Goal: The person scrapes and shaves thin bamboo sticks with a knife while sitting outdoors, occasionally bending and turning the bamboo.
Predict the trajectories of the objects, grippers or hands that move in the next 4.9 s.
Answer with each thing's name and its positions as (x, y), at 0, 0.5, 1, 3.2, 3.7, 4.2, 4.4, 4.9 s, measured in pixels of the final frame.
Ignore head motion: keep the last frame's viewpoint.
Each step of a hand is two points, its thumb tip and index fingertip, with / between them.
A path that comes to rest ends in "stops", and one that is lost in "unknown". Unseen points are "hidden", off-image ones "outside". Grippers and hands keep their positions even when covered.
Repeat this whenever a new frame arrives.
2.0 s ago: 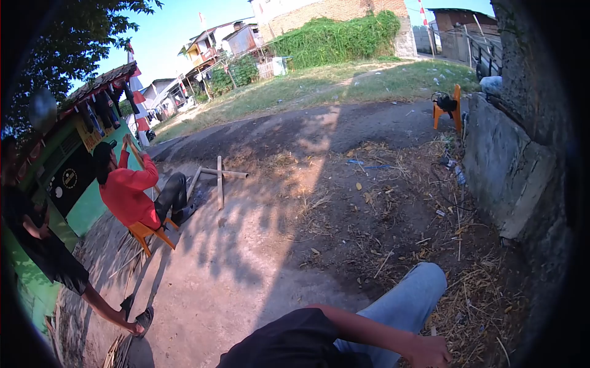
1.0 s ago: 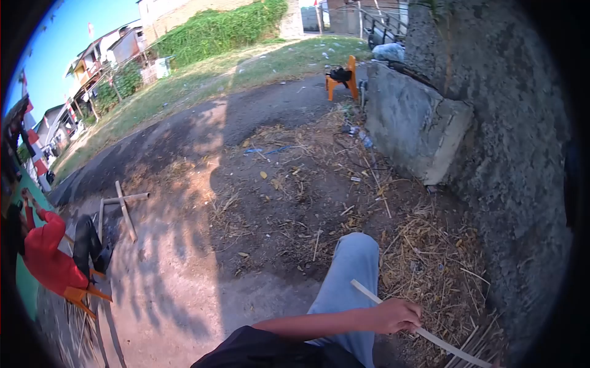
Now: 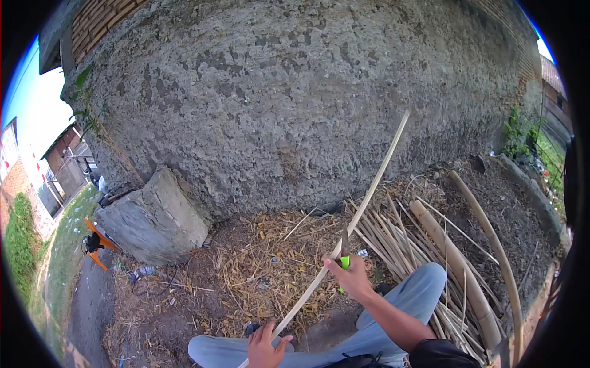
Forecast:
long thin bamboo strip: (339, 247) (312, 272) (296, 280) hidden hidden (301, 298) (297, 294) (315, 282)
knife with green handle: (345, 255) (325, 282) (306, 304) hidden hidden (341, 260) (328, 270) (327, 275)
left hand: (281, 336)/(270, 321) (284, 346)/(281, 345) (282, 349)/(279, 349) unknown
right hand: (327, 258)/(330, 270) (324, 288)/(325, 274) (312, 310)/(309, 298) unknown

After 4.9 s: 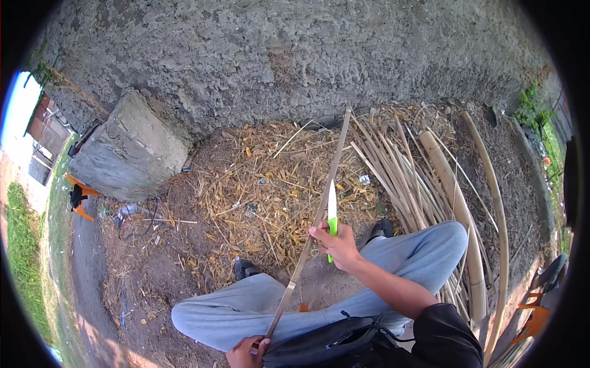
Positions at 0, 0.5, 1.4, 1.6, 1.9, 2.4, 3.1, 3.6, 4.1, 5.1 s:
long thin bamboo strip: (315, 225) (311, 223) (291, 215) (290, 218) (293, 222) (293, 223) (297, 227) (297, 227) (313, 226) (301, 260)
knife with green handle: (332, 217) (320, 234) (294, 268) (291, 273) (292, 272) (293, 273) (298, 267) (298, 266) (319, 232) (330, 217)
left hand: (263, 337)/(261, 337) (290, 299)/(290, 291) (277, 288)/(291, 293) (277, 292)/(290, 299) (280, 293)/(290, 300) (281, 290)/(291, 298) (283, 293)/(292, 301) (283, 293)/(292, 302) (284, 308)/(292, 315) (255, 347)/(258, 358)
right hand: (311, 229)/(318, 233) (313, 238)/(315, 232) (296, 277)/(291, 257) (296, 280)/(289, 264) (297, 280)/(291, 267) (297, 279)/(293, 266) (301, 273)/(299, 260) (301, 269)/(300, 256) (318, 238)/(320, 227) (331, 222)/(334, 213)

